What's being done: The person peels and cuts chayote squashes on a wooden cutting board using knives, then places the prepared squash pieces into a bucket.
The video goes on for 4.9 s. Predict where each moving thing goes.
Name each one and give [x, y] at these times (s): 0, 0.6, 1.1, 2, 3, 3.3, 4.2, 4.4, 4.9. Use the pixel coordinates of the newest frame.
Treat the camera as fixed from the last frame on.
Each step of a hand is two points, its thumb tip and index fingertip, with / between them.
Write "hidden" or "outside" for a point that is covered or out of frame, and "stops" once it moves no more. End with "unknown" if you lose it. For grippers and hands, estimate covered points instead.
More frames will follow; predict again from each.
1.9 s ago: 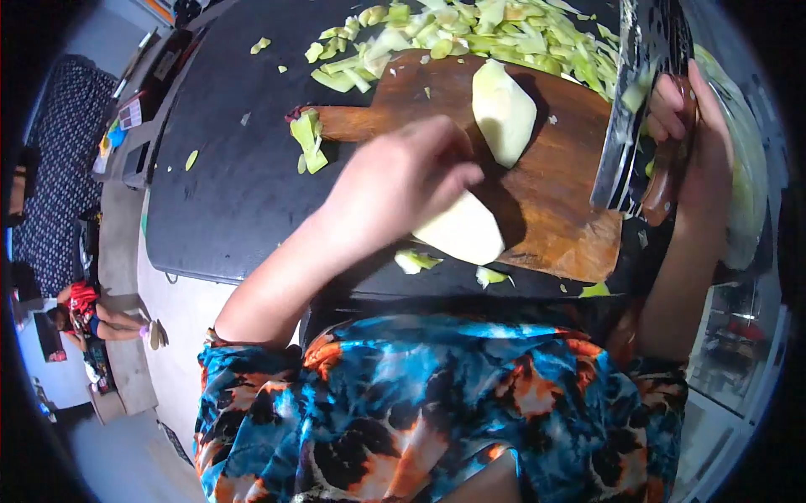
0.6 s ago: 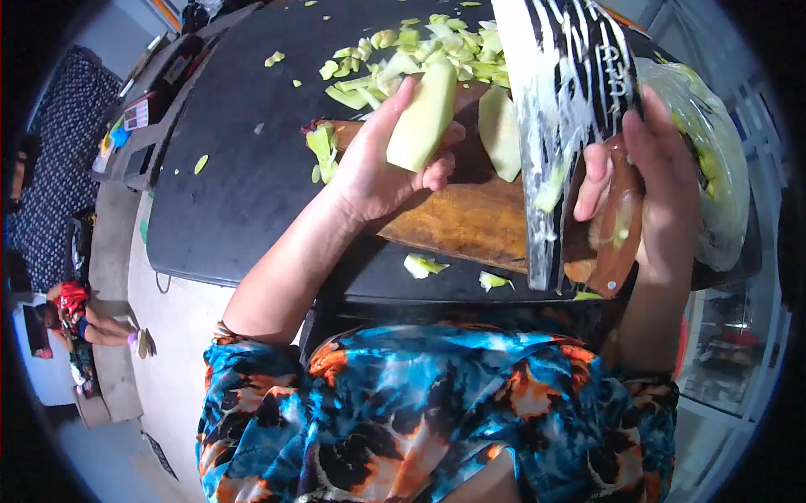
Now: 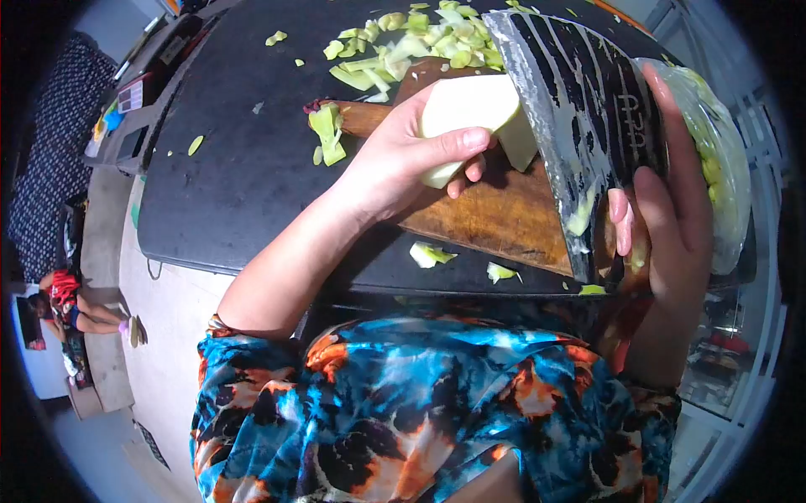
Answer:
cleaver with striped black blade: [582, 138] [586, 145] [583, 164] [543, 145] [442, 218] [439, 201] [444, 202] [435, 193] [417, 136]
peeled chayote half: [466, 113] [481, 136] [493, 168] hidden [395, 95] [390, 93] [387, 109] [389, 108] [430, 98]
left hand: [487, 137]/[493, 101] [510, 179]/[501, 132] [511, 219]/[508, 153] unknown
right hand: [643, 170]/[629, 89] [639, 168]/[622, 116] [625, 158]/[606, 139] [573, 142]/[548, 138] [449, 296]/[411, 238] [443, 277]/[409, 218] [450, 276]/[422, 213] [436, 262]/[410, 199] [451, 190]/[438, 122]

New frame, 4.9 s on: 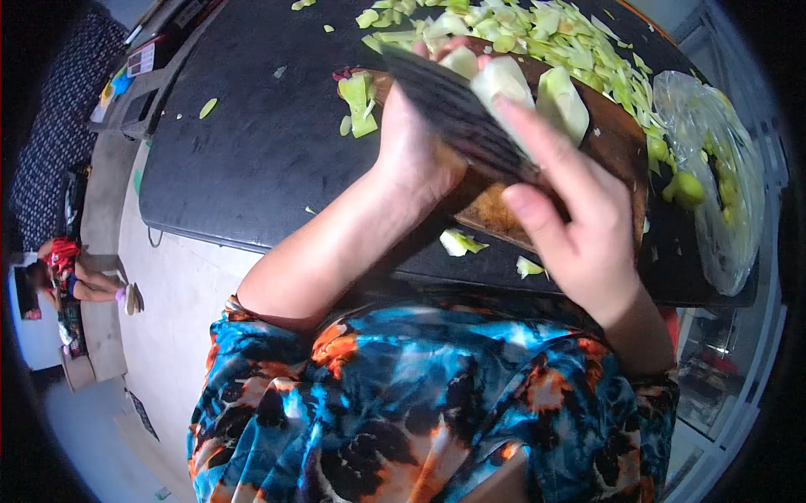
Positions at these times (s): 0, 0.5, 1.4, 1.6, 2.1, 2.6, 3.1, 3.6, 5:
cleaver with striped black blade: [463, 116] [591, 108] [614, 140] [614, 140] [614, 140] [614, 140] [596, 118] [660, 119] [656, 153]
peeled chayote half: [485, 78] [448, 78] [582, 180] [605, 195] [673, 373] hidden hidden hidden hidden
peeled chayote half: [563, 106] [563, 106] [563, 106] [563, 106] [563, 106] [563, 106] [567, 119] [541, 88] [601, 156]
left hand: [413, 44]/[469, 46] [429, 36]/[463, 23] [575, 143]/[580, 105] [564, 124]/[566, 87] [578, 173]/[581, 158] [530, 65]/[511, 54] [581, 145]/[561, 70] [547, 82]/[551, 51] [616, 206]/[612, 139]
right hand: [517, 179]/[511, 104] [615, 159]/[626, 129] [578, 218]/[581, 143] [616, 223]/[606, 196] [680, 375]/[687, 368] [726, 290]/[729, 279] [625, 166]/[635, 146] [714, 179]/[685, 161] [709, 186]/[694, 157]

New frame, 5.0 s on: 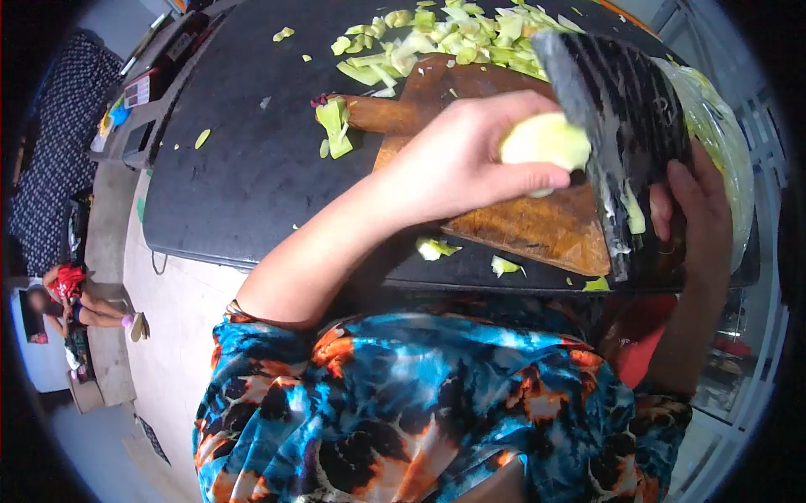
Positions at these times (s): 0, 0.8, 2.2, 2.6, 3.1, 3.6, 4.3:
cleaver with striped black blade: [623, 138] [645, 149] [598, 146] [580, 141] [680, 136] [501, 185] [467, 186]
peeled chayote half: [545, 146] [547, 151] [563, 192] [563, 188] [559, 167] [483, 86] [445, 87]
left hand: [564, 191]/[557, 128] [567, 189]/[567, 123] [580, 221]/[565, 185] [581, 214]/[569, 176] [573, 192]/[566, 144] [440, 52]/[484, 49] [405, 47]/[451, 36]
right hand: [673, 159]/[656, 133] [689, 188]/[672, 161] [641, 190]/[623, 171] [629, 173]/[608, 152] [740, 113]/[709, 136] [514, 267]/[504, 194] [476, 275]/[470, 189]

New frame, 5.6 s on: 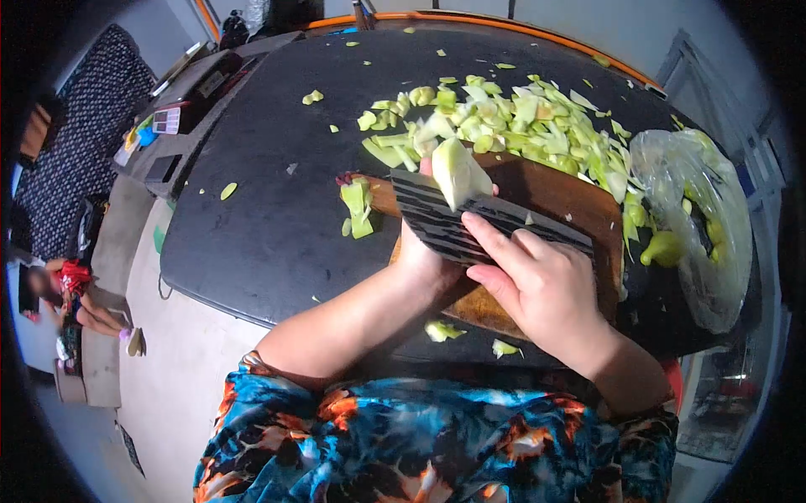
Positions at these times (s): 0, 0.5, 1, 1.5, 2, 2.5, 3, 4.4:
cleaver with striped black blade: [485, 226] [489, 223] [539, 256] [540, 213] stops
peeled chayote half: [458, 174] [477, 171] [467, 155] [502, 191] [532, 220] [506, 186] [466, 172] [581, 421]
thin triangular chayote slice: hidden hidden hidden hidden hidden [598, 154] [570, 208] hidden
left hand: [421, 160]/[475, 167] [445, 152]/[491, 162] [445, 127]/[481, 137] [511, 218]/[502, 156] [517, 244]/[532, 181] [518, 212]/[518, 159] [441, 141]/[469, 140] [642, 290]/[644, 289]
right hand: [472, 277]/[471, 221] [495, 271]/[494, 215] [578, 279]/[565, 239] [531, 236]/[540, 167] [546, 214]/[554, 185] [614, 161]/[605, 152] [587, 186]/[567, 172] [612, 418]/[601, 403]

